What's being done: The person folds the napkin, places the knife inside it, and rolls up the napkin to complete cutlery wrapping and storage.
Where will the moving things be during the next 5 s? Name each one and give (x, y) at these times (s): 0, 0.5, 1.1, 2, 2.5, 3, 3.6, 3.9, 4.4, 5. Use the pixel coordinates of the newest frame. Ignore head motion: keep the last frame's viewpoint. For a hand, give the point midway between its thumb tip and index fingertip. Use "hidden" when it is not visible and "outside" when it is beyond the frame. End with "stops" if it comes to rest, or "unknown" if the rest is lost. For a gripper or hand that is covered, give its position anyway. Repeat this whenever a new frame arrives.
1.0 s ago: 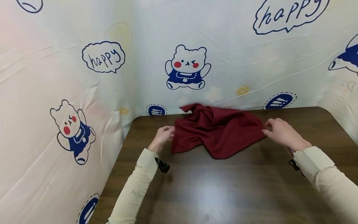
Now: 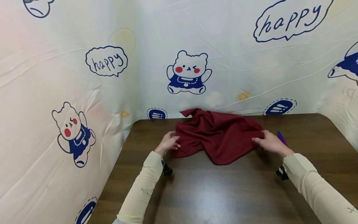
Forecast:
dark red cloth napkin: (219, 136) (220, 136) (221, 141) (225, 162) (225, 163) (220, 164) (219, 171) stops
left hand: (172, 135) (174, 136) (174, 138) (176, 149) (184, 156) (176, 168) (185, 155) (186, 152) (181, 157) (176, 139)
right hand: (252, 136) (255, 138) (258, 133) (267, 130) (250, 152) (250, 153) (254, 165) (253, 167) (245, 160) (245, 160)

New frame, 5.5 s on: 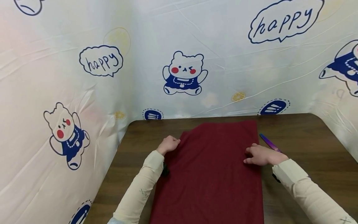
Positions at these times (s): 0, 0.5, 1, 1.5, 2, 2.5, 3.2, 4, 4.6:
left hand: (173, 145) (166, 133) (175, 146) (175, 148) (176, 149) (181, 155) (180, 155) (179, 155) (171, 154)
right hand: (240, 160) (242, 158) (249, 151) (233, 150) (239, 147) (237, 144) (231, 145) (241, 137) (255, 148)

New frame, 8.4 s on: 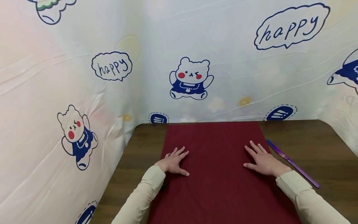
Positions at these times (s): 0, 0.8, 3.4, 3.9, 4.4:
right hand: (240, 157) (249, 156) stops

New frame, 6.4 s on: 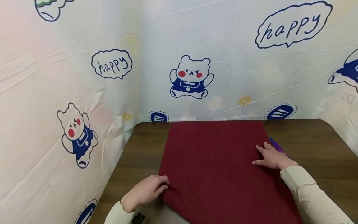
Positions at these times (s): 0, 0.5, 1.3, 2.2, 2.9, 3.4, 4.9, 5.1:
dark red cloth napkin: (224, 169) (224, 170) (225, 170) (226, 169) (227, 169) (229, 168) (235, 161) (236, 161)
left hand: (163, 189) (169, 181) (178, 168) (188, 163) (177, 164) (167, 161) (175, 147) (177, 147)

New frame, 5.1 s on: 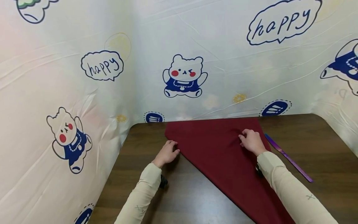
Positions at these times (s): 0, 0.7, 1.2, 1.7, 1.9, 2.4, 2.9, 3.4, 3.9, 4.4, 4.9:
dark red cloth napkin: (233, 159) (235, 156) (236, 155) (238, 154) (239, 153) stops
left hand: (173, 147) (176, 147) (179, 147) (182, 149) (186, 149) (192, 151) (193, 151) (194, 150) stops
right hand: (235, 136) (242, 130) (247, 127) (250, 125) (251, 124) (254, 122) (255, 122) (256, 123) (253, 124) (249, 126) (247, 127)

